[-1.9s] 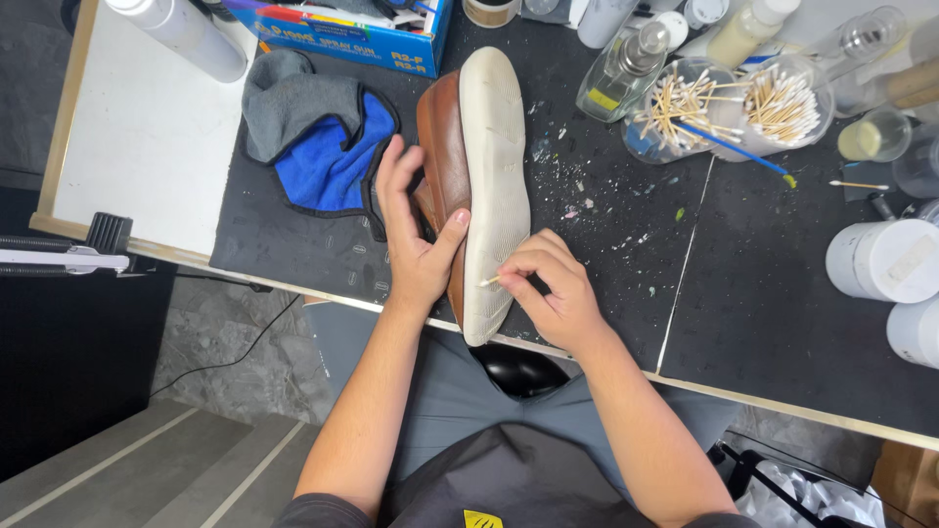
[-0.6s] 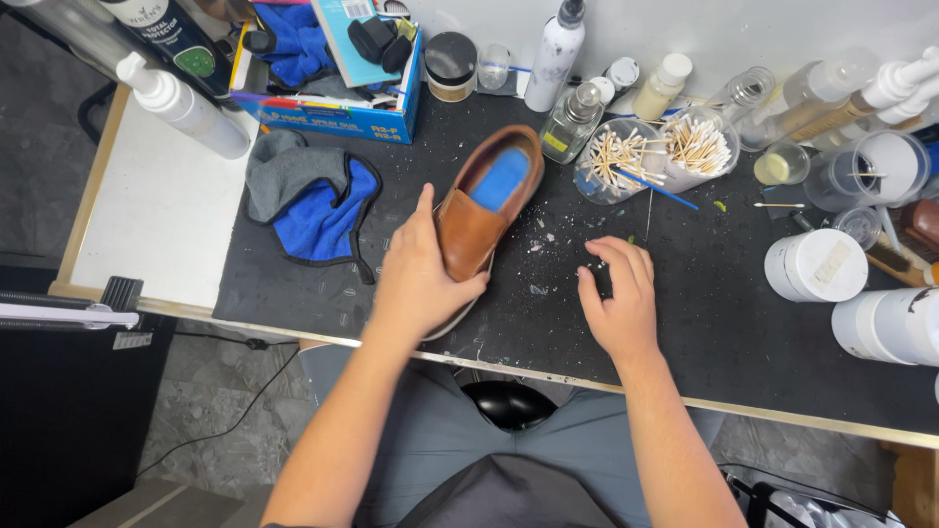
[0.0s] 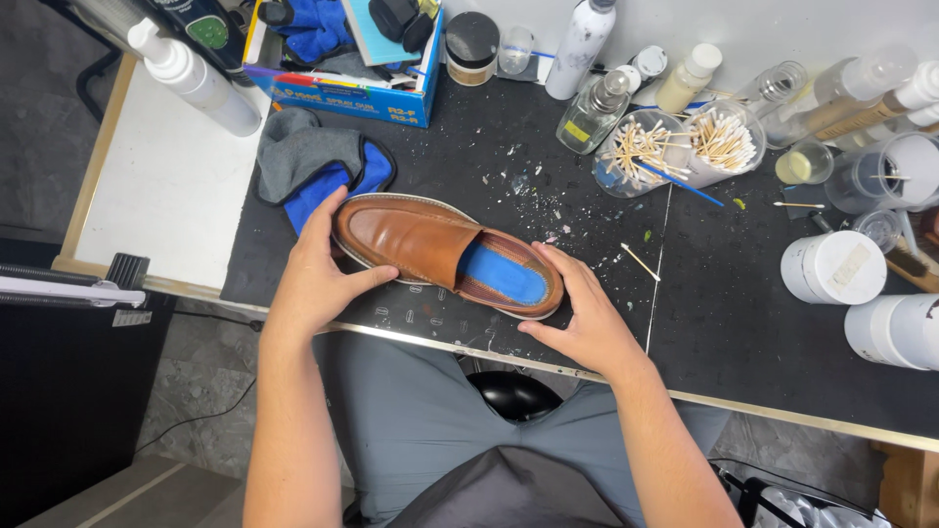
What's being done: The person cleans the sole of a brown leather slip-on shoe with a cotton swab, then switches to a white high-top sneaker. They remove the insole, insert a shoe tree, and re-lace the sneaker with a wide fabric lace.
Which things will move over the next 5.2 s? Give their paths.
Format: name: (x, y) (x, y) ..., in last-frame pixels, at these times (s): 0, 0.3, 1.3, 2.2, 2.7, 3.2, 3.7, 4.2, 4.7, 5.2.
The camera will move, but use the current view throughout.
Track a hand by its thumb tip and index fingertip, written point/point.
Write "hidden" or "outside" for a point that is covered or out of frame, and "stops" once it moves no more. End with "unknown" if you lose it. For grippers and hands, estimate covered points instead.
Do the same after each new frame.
brown leather slip-on shoe: (448, 255) (488, 256) (530, 280) (540, 261) (547, 260) (495, 234) (481, 240) (476, 241) stops
left hand: (397, 275)/(347, 187) (411, 269)/(354, 174) (448, 259)/(400, 196) (434, 233)/(405, 173) (442, 234)/(412, 171) (418, 266)/(380, 201) (442, 289)/(405, 229) (448, 289)/(409, 232) (451, 295)/(413, 235) (450, 291)/(422, 240)
right hand: (522, 329)/(540, 246) (547, 337)/(585, 261) (634, 344)/(639, 280) (675, 300)/(641, 250) (679, 308)/(648, 253) (594, 252)/(609, 197) (778, 176)/(791, 167) (638, 286)/(647, 286) (745, 143)/(753, 109) (697, 155)/(698, 134)

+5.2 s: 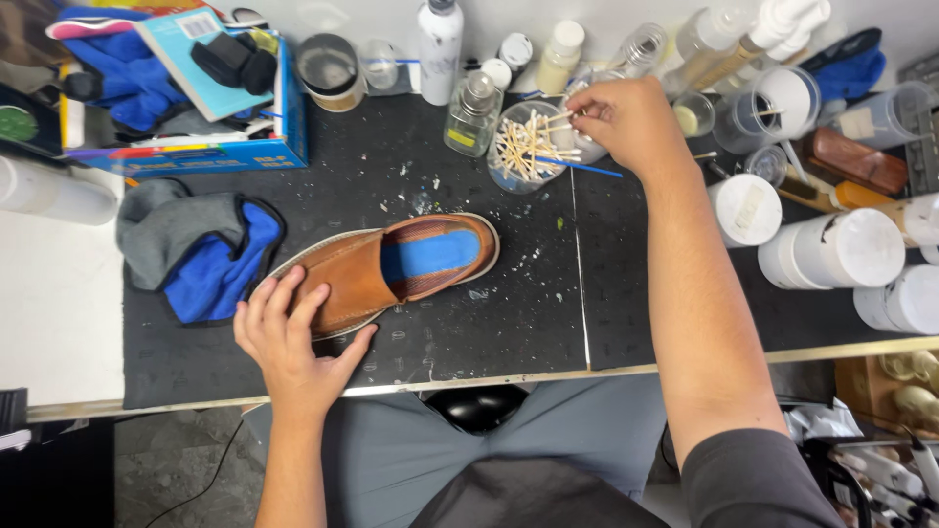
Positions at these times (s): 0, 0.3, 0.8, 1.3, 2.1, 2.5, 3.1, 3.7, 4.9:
brown leather slip-on shoe: (379, 271) (375, 275) (386, 277) (399, 271) (401, 277) (407, 275) stops
wooden cotton swab: (562, 116) (594, 96) (519, 87) (512, 88) (413, 315) (432, 307) (419, 310) (427, 307) (415, 312)
left hand: (372, 327)/(321, 288) (376, 334)/(322, 291) (374, 346)/(311, 276) (355, 342)/(327, 251) (382, 348)/(362, 267) stops
right hand: (577, 124)/(571, 103) (603, 95)/(606, 83) (525, 86)/(530, 79) (518, 94)/(518, 80) (435, 315)/(427, 305) (466, 307)/(435, 302) (451, 312)/(421, 306) (460, 310)/(430, 303) (450, 311)/(417, 305)

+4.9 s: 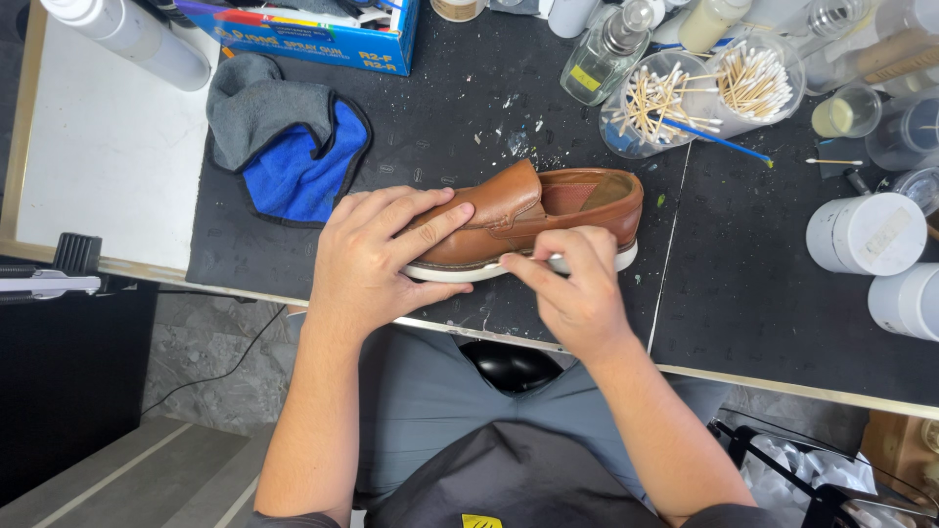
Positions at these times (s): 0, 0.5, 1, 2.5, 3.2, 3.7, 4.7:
wooden cotton swab: (499, 264) (522, 284) (511, 289) (522, 290) (506, 300) (510, 296) (542, 274)
left hand: (461, 291)/(470, 206) (468, 292)/(467, 209) (467, 293)/(469, 211) (470, 292)/(469, 210) (471, 289)/(470, 209) (471, 292)/(468, 208) (471, 300)/(437, 218)
right hand: (534, 273)/(506, 258) (514, 285)/(515, 272) (510, 286)/(511, 275) (507, 286)/(511, 278) (500, 290)/(504, 283) (497, 287)/(503, 283) (526, 272)/(530, 264)

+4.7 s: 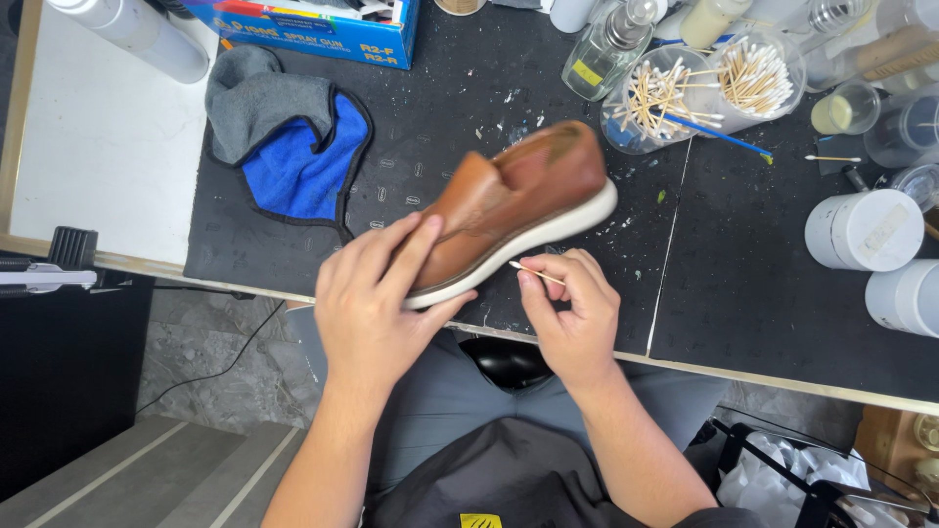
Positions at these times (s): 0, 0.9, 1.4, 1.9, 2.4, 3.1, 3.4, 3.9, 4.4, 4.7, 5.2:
brown leather slip-on shoe: (491, 217) (479, 182) (479, 169) stops
wooden cotton swab: (538, 273) (664, 9) (571, 152) (533, 240) (529, 233) (523, 225) (522, 224) (514, 238) (518, 250) (511, 253) (517, 245)
left hand: (468, 299)/(434, 218) (478, 289)/(449, 209) (500, 277)/(452, 198) (502, 282)/(458, 203) (495, 290)/(460, 206) (494, 290)/(462, 209) (493, 287)/(461, 206) (492, 288)/(462, 208) (495, 280)/(463, 205) (494, 280)/(463, 205) (493, 287)/(464, 207)
right hand: (522, 271)/(527, 263) (671, 21)/(673, 12) (586, 157)/(587, 154) (523, 244)/(523, 235) (517, 237)/(518, 226) (517, 235)/(522, 227) (516, 237)/(522, 230) (515, 245)/(516, 237) (511, 255)/(514, 245) (513, 254)/(514, 244) (517, 248)/(517, 240)

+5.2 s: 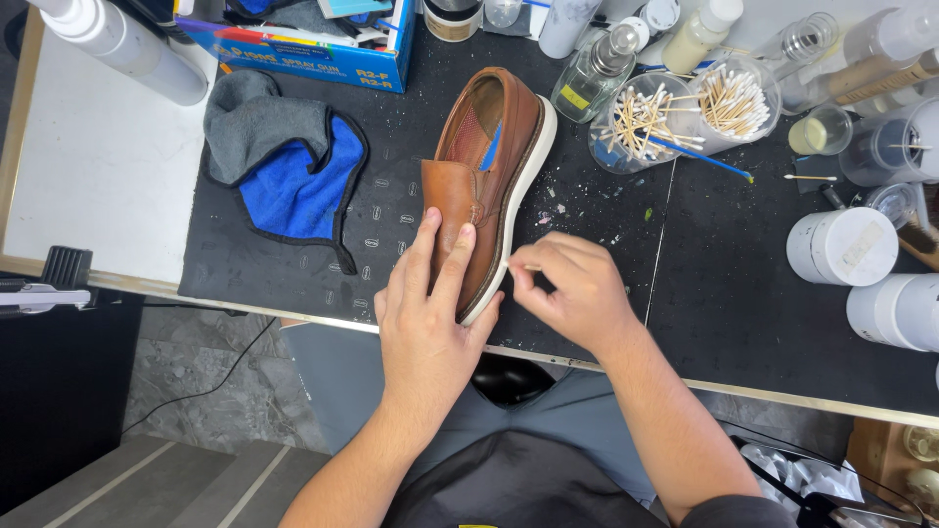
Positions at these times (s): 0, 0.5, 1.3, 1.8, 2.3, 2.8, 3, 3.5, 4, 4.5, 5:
wooden cotton swab: (518, 264) (522, 263) (531, 241) (528, 245) (545, 227) (538, 206) (522, 232) (540, 216) (533, 227) (517, 244) (534, 210)
left hand: (494, 304)/(468, 226) (494, 303)/(468, 228) (498, 308)/(470, 227) (495, 309)/(472, 228) (469, 306)/(448, 219) (463, 311)/(448, 222) stops
right hand: (518, 267)/(519, 259) (514, 272)/(518, 263) (524, 244)/(526, 236) (522, 252)/(525, 247) (541, 229)/(543, 229) (526, 207)/(533, 208) (510, 228)/(525, 233) (524, 213)/(529, 226) (521, 220)/(524, 234) (508, 231)/(515, 246) (523, 203)/(529, 216)

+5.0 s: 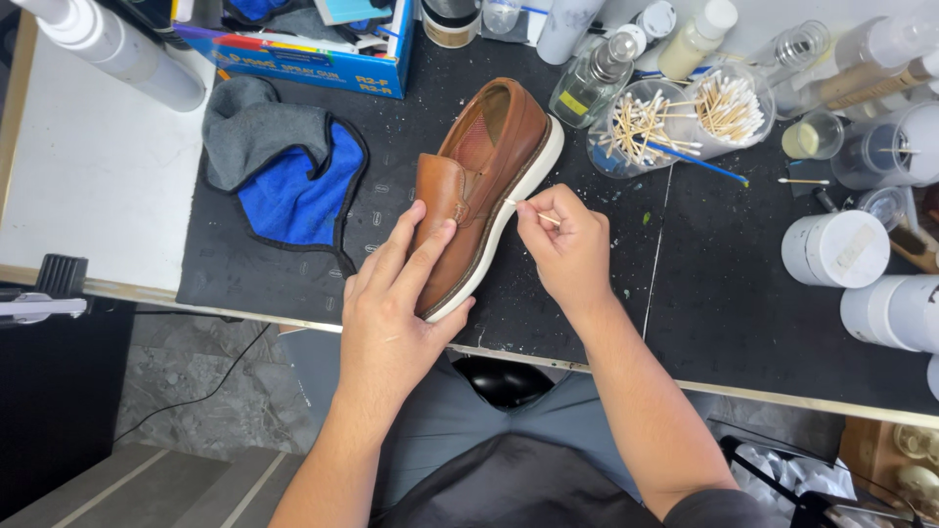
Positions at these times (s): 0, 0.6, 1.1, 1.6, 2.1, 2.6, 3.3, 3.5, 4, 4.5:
brown leather slip-on shoe: (478, 198) (478, 192) (482, 197) (485, 203) (483, 201) (485, 200) (467, 202) (448, 208) (437, 229) (517, 224)
wooden cotton swab: (534, 211) (527, 222) (539, 211) (551, 207) (557, 195) (518, 256) (586, 261) (666, 231) hidden hidden
left hand: (465, 314)/(450, 223) (465, 308)/(447, 218) (462, 316)/(456, 226) (463, 319)/(456, 230) (462, 319)/(454, 227) (459, 315)/(452, 225) (447, 308)/(391, 211) (441, 310)/(360, 203) (430, 335)/(360, 231) (332, 336)/(292, 107)
right hand: (523, 204)/(528, 217) (516, 214)/(525, 225) (524, 211)/(533, 223) (539, 198)/(549, 207) (541, 194)/(553, 205) (502, 252)/(513, 263) (579, 264)/(583, 259) (658, 231)/(663, 229) (626, 194)/(663, 125) (699, 307)/(668, 173)

